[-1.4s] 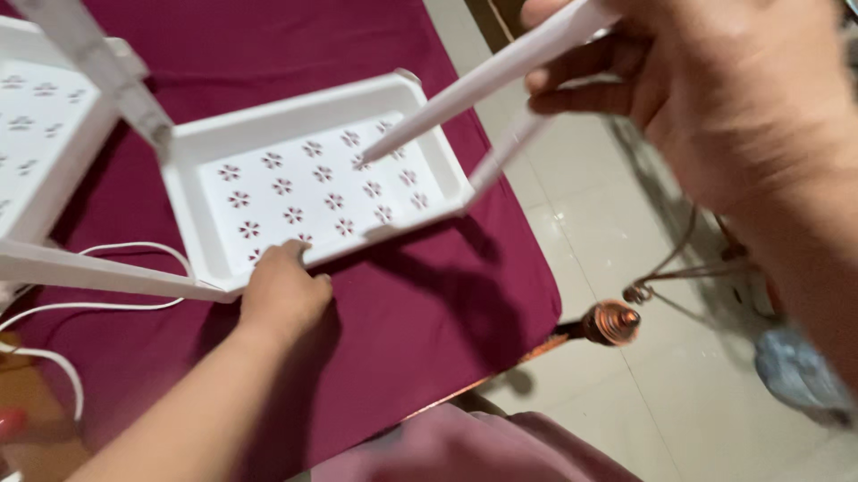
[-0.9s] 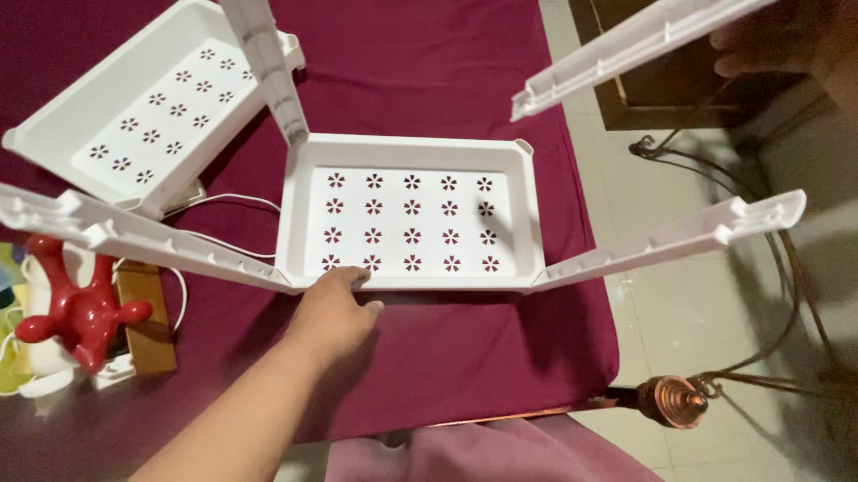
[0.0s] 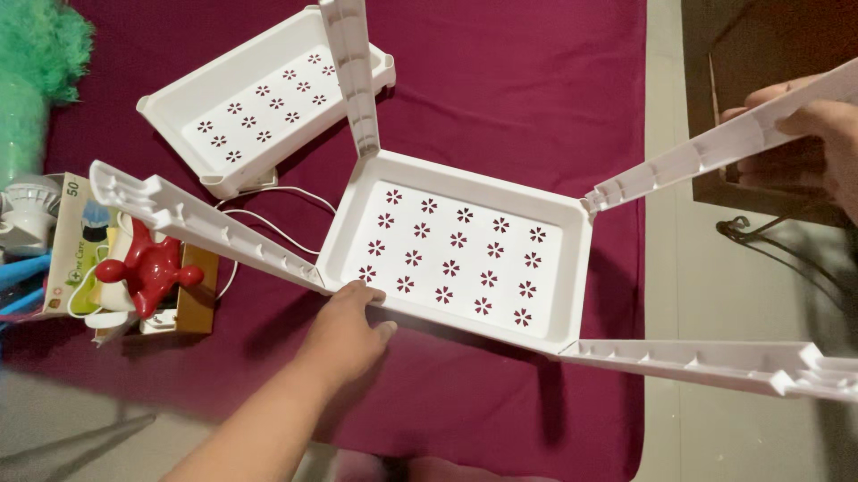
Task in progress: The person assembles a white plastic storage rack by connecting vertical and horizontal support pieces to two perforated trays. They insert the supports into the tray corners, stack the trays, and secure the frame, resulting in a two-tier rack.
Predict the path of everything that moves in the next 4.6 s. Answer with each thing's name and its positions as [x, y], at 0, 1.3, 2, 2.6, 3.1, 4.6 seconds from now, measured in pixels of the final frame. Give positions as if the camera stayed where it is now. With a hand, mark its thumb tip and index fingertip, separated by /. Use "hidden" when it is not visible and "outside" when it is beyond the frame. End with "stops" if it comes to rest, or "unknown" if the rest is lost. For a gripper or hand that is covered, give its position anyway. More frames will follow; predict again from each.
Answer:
white perforated tray: [456, 252] [516, 260] [461, 248] [450, 250] [451, 248] [463, 245]
white plastic support post: [731, 141] [581, 135] [717, 137] [689, 139] [635, 115] [635, 115]
left hand: [390, 326]/[377, 297] [619, 45]/[638, 30] [402, 295]/[391, 271] [381, 317]/[373, 294] [384, 314]/[372, 295] [339, 288]/[324, 309]
right hand: [775, 125]/[749, 109] [644, 200]/[664, 105] [764, 119]/[738, 131] [694, 135]/[681, 154] [651, 171]/[670, 161] [594, 305]/[601, 307]

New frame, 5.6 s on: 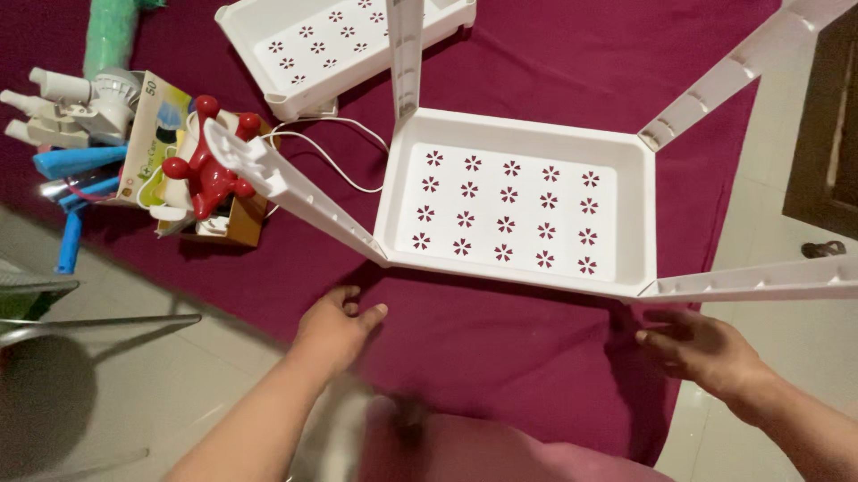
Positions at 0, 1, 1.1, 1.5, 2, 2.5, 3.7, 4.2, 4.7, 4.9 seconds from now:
white perforated tray: [328, 43] [328, 43] [328, 43] [341, 17] outside outside outside outside outside outside
white plastic support post: [405, 54] [405, 54] [405, 54] [405, 54] [405, 54] [405, 54] [405, 54] outside outside outside
left hand: [382, 309]/[352, 288] [307, 154]/[313, 146] [302, 118]/[304, 112] [289, 67]/[275, 70] [309, 72]/[305, 84] outside outside outside outside outside
right hand: [643, 333]/[643, 319] [501, 261]/[506, 260] [493, 249]/[499, 249] [508, 251]/[514, 252] [507, 237]/[513, 241] [568, 88]/[569, 89] outside outside/[755, 40] outside/[718, 24] outside/[720, 29]

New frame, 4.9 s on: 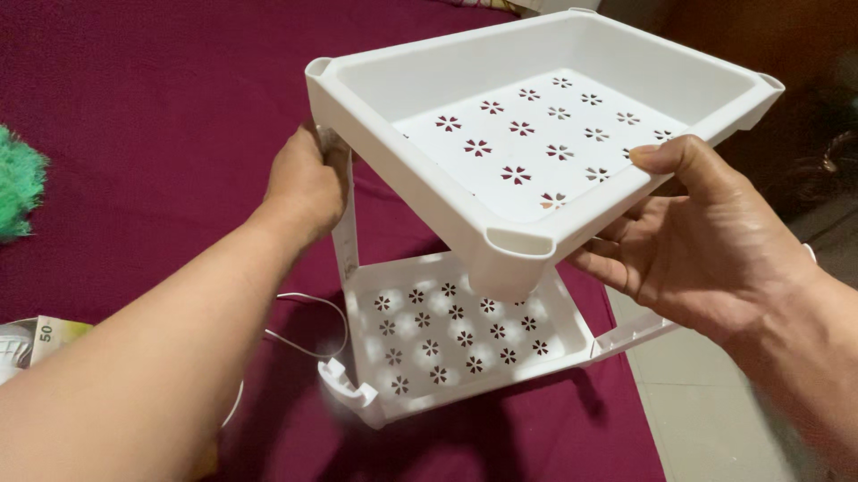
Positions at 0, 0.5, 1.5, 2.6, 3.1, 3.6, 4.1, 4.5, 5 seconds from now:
white perforated tray: [539, 134] [542, 154] [530, 164] [531, 173] [529, 177] [534, 187] [536, 199] [519, 193] [448, 209]
white plastic support post: [351, 392] [351, 392] [351, 392] [351, 392] [351, 392] [351, 392] [351, 392] [351, 392] [307, 473]
white plastic support post: [343, 214] [348, 219] [343, 217] [343, 218] [343, 221] [345, 232] [347, 240] hidden hidden
left hand: [341, 137]/[346, 140] [343, 143]/[350, 133] [337, 131]/[351, 134] [344, 165]/[362, 139] [327, 143]/[355, 124] [322, 99]/[351, 113] [317, 111]/[334, 131] [265, 295]/[305, 269] [283, 441]/[274, 376]
right hand: [631, 160]/[631, 172] [626, 182]/[620, 188] [592, 212]/[575, 214] [582, 232]/[580, 228] [584, 244]/[577, 241] [585, 252]/[583, 256] [564, 250]/[557, 256] [548, 243]/[536, 261] [463, 255]/[458, 277]

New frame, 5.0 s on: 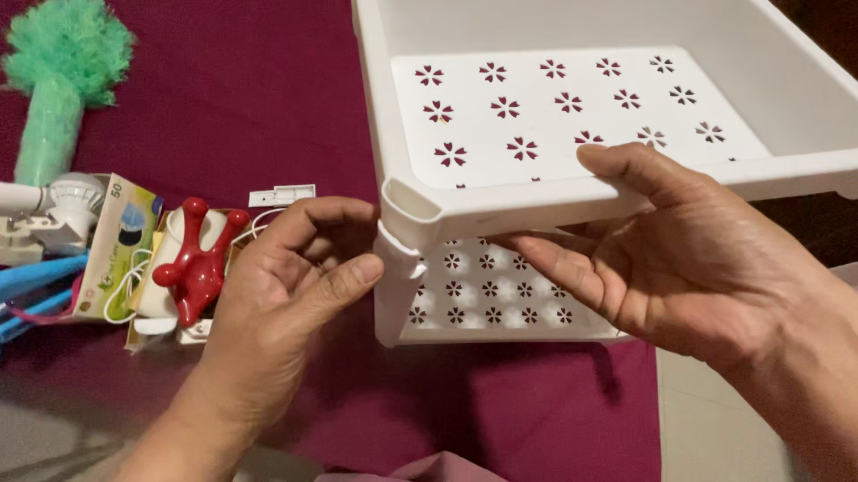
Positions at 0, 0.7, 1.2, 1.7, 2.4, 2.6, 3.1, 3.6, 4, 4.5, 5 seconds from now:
white perforated tray: [590, 107] [496, 148] [499, 151] [483, 178] [507, 142] [557, 133] [595, 132] [581, 132] [592, 134] [602, 152] [579, 154]
white plastic support post: [395, 281] [327, 304] [327, 321] [317, 336] [328, 313] [355, 301] hidden hidden hidden hidden hidden
white plastic support post: outside outside outside outside outside outside [761, 326] [770, 298] [800, 302] [787, 315] [762, 327]
left hand: [373, 263]/[375, 215] [331, 253]/[348, 229] [319, 263]/[344, 241] [285, 220]/[336, 208] [294, 207]/[304, 188] [318, 183]/[272, 114] [809, 125]/[775, 70] [789, 222]/[787, 188] [780, 237]/[786, 202] [789, 262]/[788, 228] [743, 310]/[757, 253]
right hand: [590, 158]/[569, 190] [547, 131]/[493, 196] [529, 162]/[489, 219] [500, 200]/[491, 226] [558, 225]/[508, 244] [609, 312]/[569, 322] [729, 351]/[752, 338] [698, 290]/[719, 244] [694, 283]/[689, 270] [695, 280]/[693, 279] [708, 286]/[710, 267]

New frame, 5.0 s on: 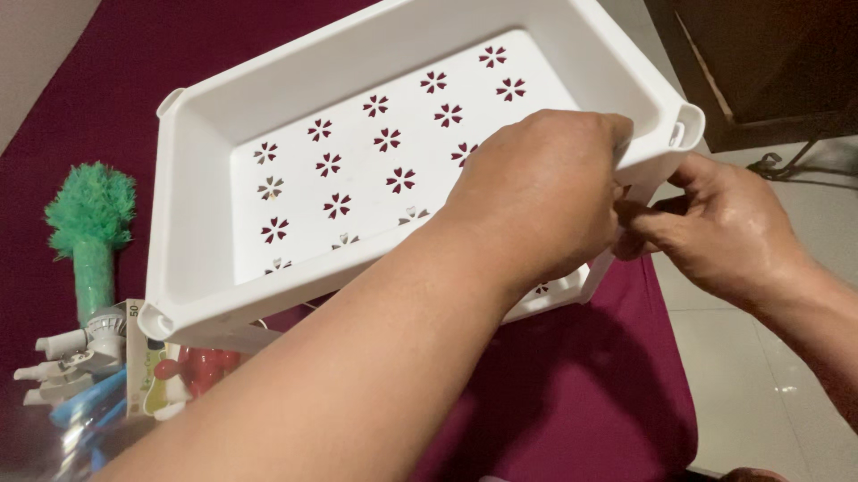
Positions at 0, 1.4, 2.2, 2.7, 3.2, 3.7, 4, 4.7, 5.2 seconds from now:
white perforated tray: [399, 161] [441, 223] [432, 216] [419, 213] [393, 195] [386, 162] [381, 157] [386, 157] [394, 159]
white plastic support post: [603, 261] hidden hidden [618, 208] [618, 208] [593, 251] [584, 266] [575, 280] [583, 266]
left hand: [616, 241]/[610, 176] outside/[480, 23] outside/[515, 25] [531, 20]/[498, 46] [573, 17]/outside [644, 204]/[689, 158] [631, 165]/[682, 133] [640, 179]/[678, 138] [635, 192]/[686, 137]
right hand: [624, 216]/[625, 193] [528, 79]/[500, 90] [520, 83]/[491, 93] [531, 80]/[510, 94] [642, 120]/[604, 174] [640, 160]/[633, 161] [638, 155]/[626, 167] [609, 178]/[602, 184] [646, 122]/[614, 157]

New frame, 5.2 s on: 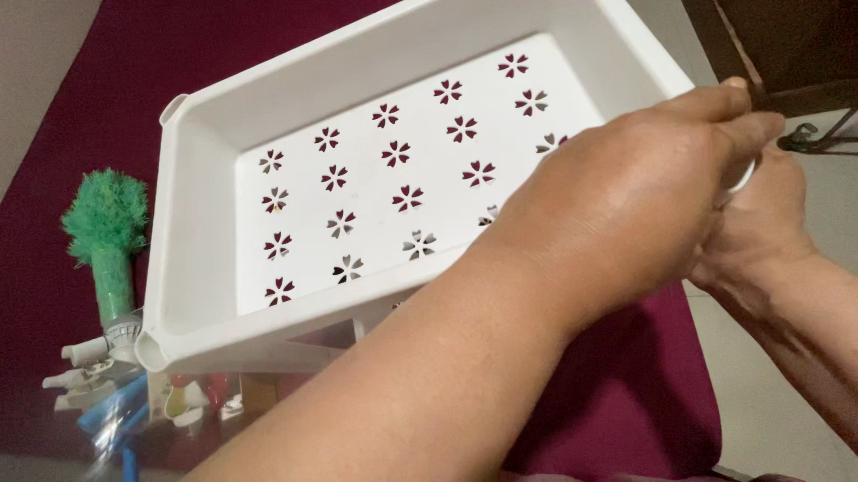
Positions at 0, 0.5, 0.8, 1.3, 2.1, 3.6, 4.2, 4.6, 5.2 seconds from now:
white perforated tray: [416, 174] [419, 166] [431, 162] [414, 168] [441, 153] [346, 126] [362, 144] [362, 168] [362, 168]
white plastic support post: hidden [280, 365] [280, 365] [280, 365] [280, 365] [239, 419] [299, 353] [287, 279] [448, 219]
white plastic support post: [638, 280] [648, 265] [654, 256] stops
left hand: [697, 196]/[761, 128] [684, 245]/[614, 147] [290, 176]/[236, 152] [172, 227]/[229, 258] [211, 206]/[285, 222] [237, 399]/[279, 406] [317, 400]/[311, 356] [291, 352]/[280, 323] [276, 214]/[253, 208]
right hand: [704, 110]/[665, 151] [667, 65]/[655, 122] [632, 84]/[658, 84] [624, 79]/[655, 95] [697, 54]/[725, 94] [448, 80]/[472, 102] [462, 170]/[487, 167] [377, 389]/[374, 366] [455, 304]/[459, 291]

